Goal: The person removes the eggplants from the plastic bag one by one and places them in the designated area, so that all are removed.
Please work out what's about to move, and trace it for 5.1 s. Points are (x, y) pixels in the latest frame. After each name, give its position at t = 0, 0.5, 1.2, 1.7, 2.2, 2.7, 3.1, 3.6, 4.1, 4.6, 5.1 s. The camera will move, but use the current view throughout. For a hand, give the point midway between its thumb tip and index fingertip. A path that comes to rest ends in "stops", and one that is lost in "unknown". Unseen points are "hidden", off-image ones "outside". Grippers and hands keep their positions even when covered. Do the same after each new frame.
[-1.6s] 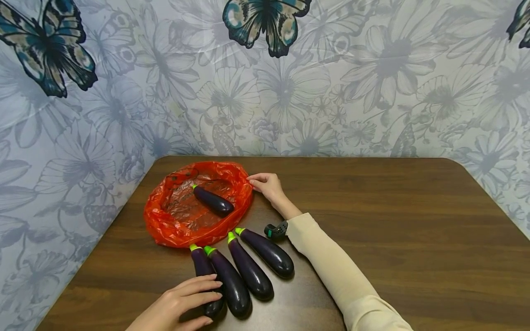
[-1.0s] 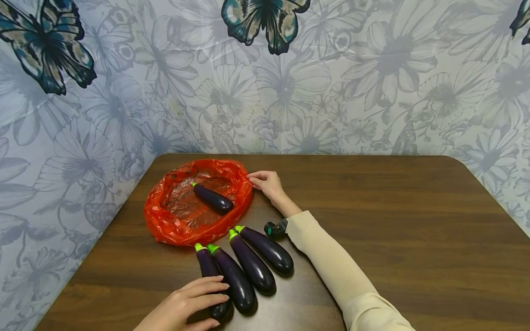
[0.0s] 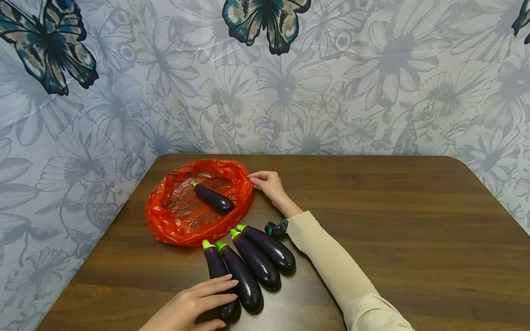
purple eggplant with green stem: (221, 280) (219, 282) (214, 285) stops
left hand: (231, 313) (228, 316) (223, 316) (219, 314) (222, 312) (221, 312) (213, 287) (212, 215) (225, 204) (230, 204) (230, 207)

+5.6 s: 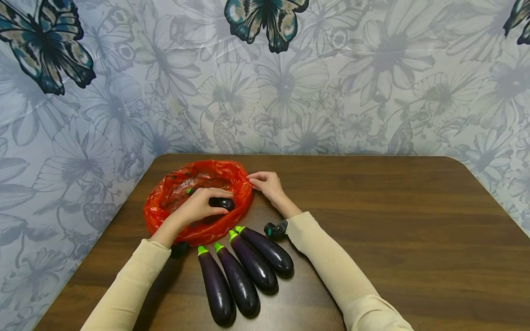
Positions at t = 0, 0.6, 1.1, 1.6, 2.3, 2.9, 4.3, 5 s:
purple eggplant with green stem: (211, 200) (208, 199) (203, 198) (202, 199) (195, 245) (202, 286) (189, 294) (189, 292)
left hand: (230, 205) (228, 204) (222, 201) (220, 201) (211, 258) (221, 312) (205, 321) (187, 308)

